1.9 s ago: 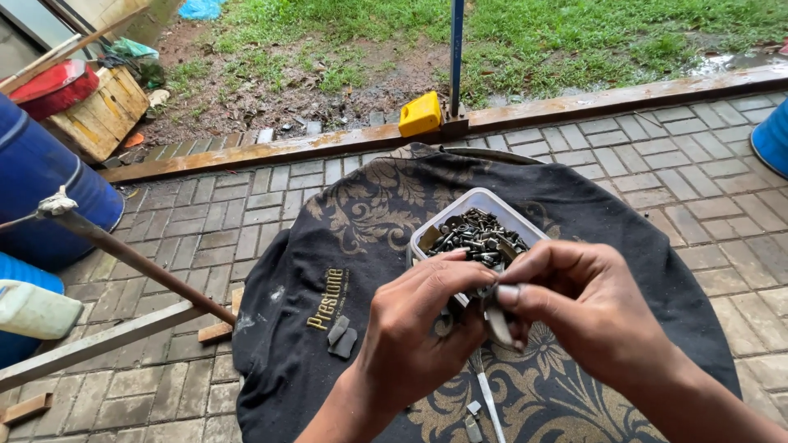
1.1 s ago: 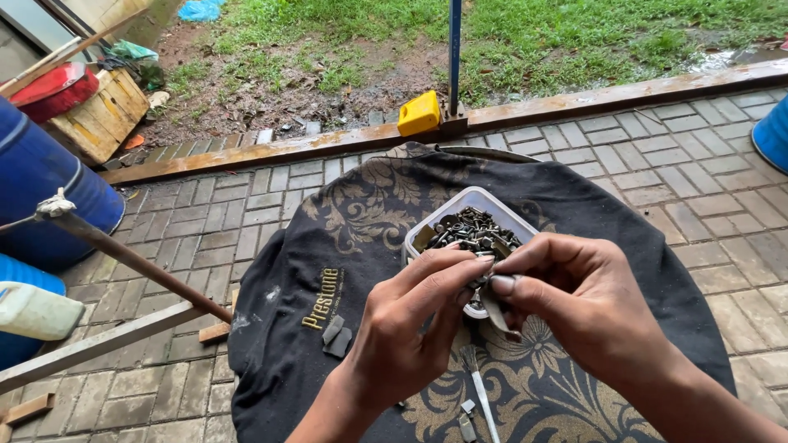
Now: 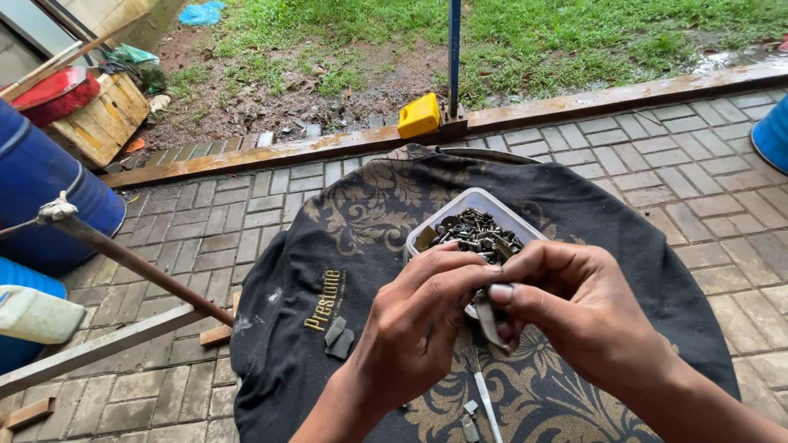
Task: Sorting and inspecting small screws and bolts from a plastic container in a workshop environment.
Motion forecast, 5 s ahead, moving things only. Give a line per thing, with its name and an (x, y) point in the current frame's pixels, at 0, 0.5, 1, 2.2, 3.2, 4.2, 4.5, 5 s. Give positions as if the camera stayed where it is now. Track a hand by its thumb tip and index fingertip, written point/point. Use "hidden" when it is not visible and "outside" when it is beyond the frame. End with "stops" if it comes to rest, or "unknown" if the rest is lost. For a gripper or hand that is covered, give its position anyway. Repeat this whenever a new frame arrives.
cylindrical metal bolt: (480, 294) (481, 282) (477, 282) (462, 274) (468, 297) (472, 290) (479, 292) (481, 291)
grey strip of sandpaper: (490, 321) (486, 315) (487, 316) (538, 302) (534, 295) (535, 299) hidden hidden
left hand: (466, 293)/(492, 274) (468, 291)/(484, 268) (470, 291)/(478, 275) (453, 290)/(461, 242) (477, 307)/(452, 241) (471, 297)/(469, 284) (474, 304)/(475, 293) (478, 303)/(475, 298)
right hand: (496, 296)/(497, 292) (495, 292)/(499, 282) (496, 292)/(497, 285) (488, 294)/(491, 284) (501, 302)/(504, 280) (478, 301)/(478, 279) (494, 305)/(476, 276) (480, 305)/(469, 277)

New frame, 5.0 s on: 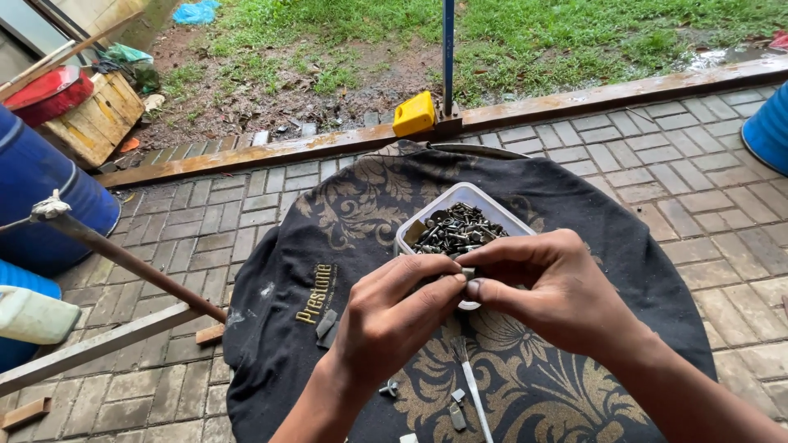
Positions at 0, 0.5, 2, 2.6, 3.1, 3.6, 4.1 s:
cylindrical metal bolt: (465, 278) (462, 273) (471, 289) (474, 291) (476, 296) (477, 282) (474, 277)
grey strip of sandpaper: hidden hidden (520, 288) (514, 286) (482, 315) (472, 264) hidden
left hand: (460, 289)/(458, 284) (456, 282)/(457, 267) (455, 299)/(461, 278) (452, 301)/(463, 290) (457, 307)/(473, 295) (459, 299)/(456, 289) (458, 290)/(453, 274)
right hand: (466, 293)/(455, 266) (473, 280)/(458, 258) (481, 300)/(477, 284) (476, 301)/(472, 287) (481, 305)/(482, 294) (474, 299)/(472, 271) (467, 297)/(465, 268)

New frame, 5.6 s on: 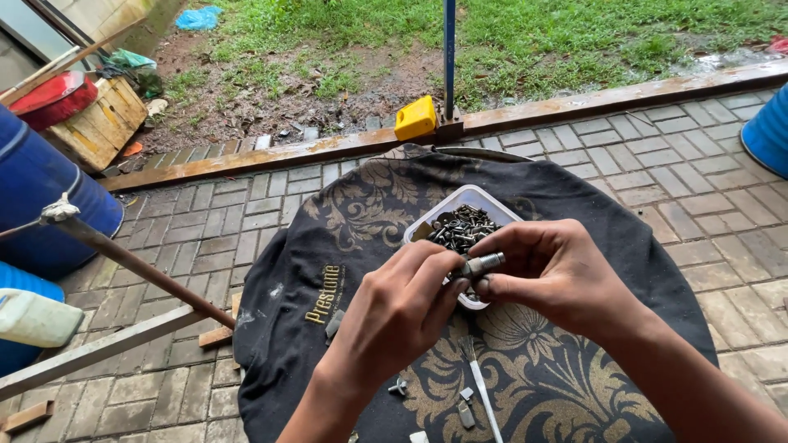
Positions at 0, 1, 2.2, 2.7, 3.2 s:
grey strip of sandpaper: hidden hidden (533, 276) (507, 230) (488, 260)
left hand: (465, 281)/(458, 268) (462, 285)/(459, 289) (452, 264)/(438, 299) (454, 267)/(456, 277) (472, 282)/(471, 258)
right hand: (478, 289)/(468, 257) (483, 296)/(466, 244) (471, 291)/(468, 256) (502, 250)/(504, 221) (487, 286)/(483, 253)

